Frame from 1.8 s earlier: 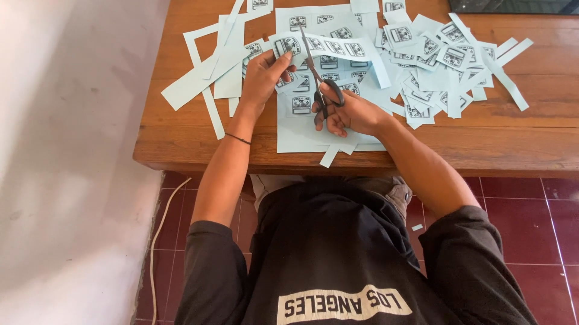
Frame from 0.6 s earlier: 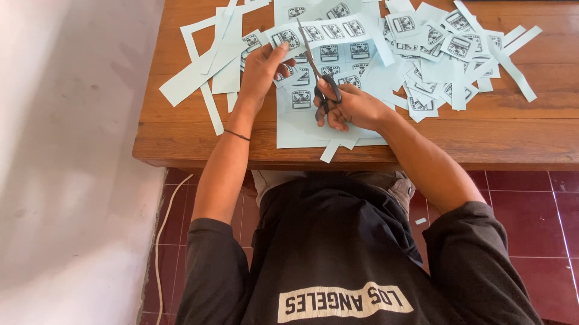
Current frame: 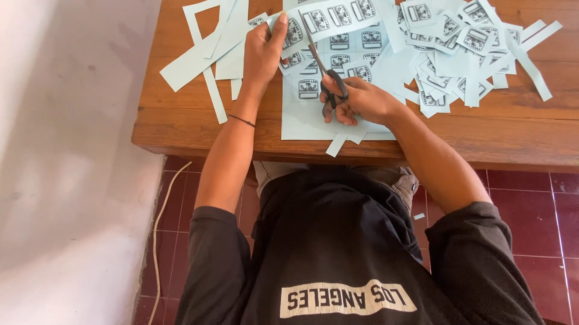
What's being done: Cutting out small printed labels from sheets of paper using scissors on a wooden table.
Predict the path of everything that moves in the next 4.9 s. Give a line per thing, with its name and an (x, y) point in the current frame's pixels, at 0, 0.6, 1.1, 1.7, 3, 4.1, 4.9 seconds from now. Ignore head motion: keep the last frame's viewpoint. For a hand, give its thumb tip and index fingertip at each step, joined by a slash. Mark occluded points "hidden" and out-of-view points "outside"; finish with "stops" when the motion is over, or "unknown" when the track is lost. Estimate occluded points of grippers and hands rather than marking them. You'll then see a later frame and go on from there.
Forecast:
light blue strip of printed labels: (337, 16) (337, 17) (340, 21) (343, 27) (345, 33) (346, 37) (345, 41)
small light blue printed label: (290, 32) (292, 34) (295, 36) (300, 40) (304, 44) (306, 47) (308, 51)
left hand: (286, 17)/(274, 47) (290, 22)/(275, 50) (293, 24)/(271, 50) (297, 26)/(275, 53) (303, 32)/(280, 57) (305, 35)/(284, 61) (308, 37)/(285, 62)

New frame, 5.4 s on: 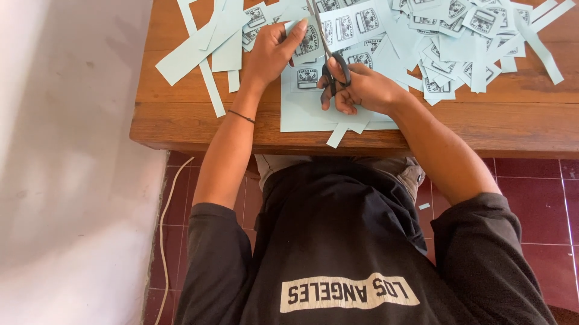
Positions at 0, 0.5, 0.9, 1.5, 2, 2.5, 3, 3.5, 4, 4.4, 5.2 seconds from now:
black-handled scissors: (328, 55) (328, 59) (330, 55) (343, 40) (372, 34) (382, 32) (373, 34) (334, 63) (331, 71) stops
light blue strip of printed labels: (345, 27) (342, 29) (343, 32) (350, 35) (349, 16) (355, 25) (336, 17) (303, 6) (309, 14) (315, 19) (318, 17)
small light blue printed label: (307, 40) (306, 60) (328, 84) stops
left hand: (306, 26)/(282, 52) (308, 21)/(309, 42) (306, 28)/(299, 23) (319, 48)/(311, 35) (330, 37)/(319, 23) (320, 35)/(315, 45) (314, 28)/(318, 40) (278, 9)/(282, 16) (285, 15)/(290, 15) (292, 21)/(297, 24) (294, 22)/(298, 13)
right hand: (328, 59)/(323, 91) (325, 63)/(325, 94) (329, 59)/(326, 90) (343, 41)/(331, 68) (343, 40)/(355, 37) (357, 34)/(373, 31) (343, 46)/(357, 42) (341, 73)/(343, 106) (338, 80)/(340, 107) (336, 73)/(340, 104) (335, 75)/(336, 105)

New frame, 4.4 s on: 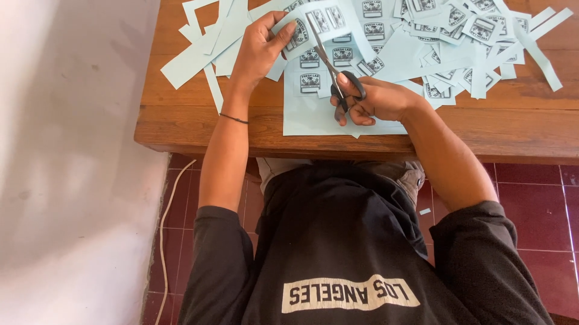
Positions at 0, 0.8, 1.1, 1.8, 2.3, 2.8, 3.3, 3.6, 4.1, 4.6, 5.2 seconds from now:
left hand: (295, 24)/(300, 27) (298, 25)/(301, 17) (300, 32)/(293, 9) (297, 27)/(293, 32) (303, 34)/(302, 33) (308, 38)/(308, 35) stops

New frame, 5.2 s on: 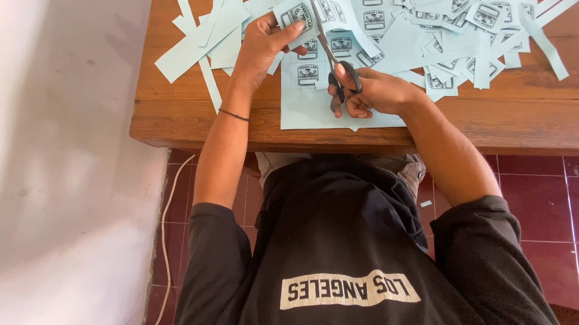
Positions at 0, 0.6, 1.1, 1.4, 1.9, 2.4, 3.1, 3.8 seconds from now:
light blue strip of printed labels: (320, 12) (320, 17) (321, 18) (322, 20) (323, 23) (324, 25) (325, 26) (326, 30)
left hand: (304, 25)/(301, 25) (301, 21)/(274, 46) (302, 25)/(272, 48) (305, 26)/(279, 51) (307, 29)/(281, 53) (307, 31)/(279, 55) (308, 32)/(283, 56) (310, 35)/(279, 56)

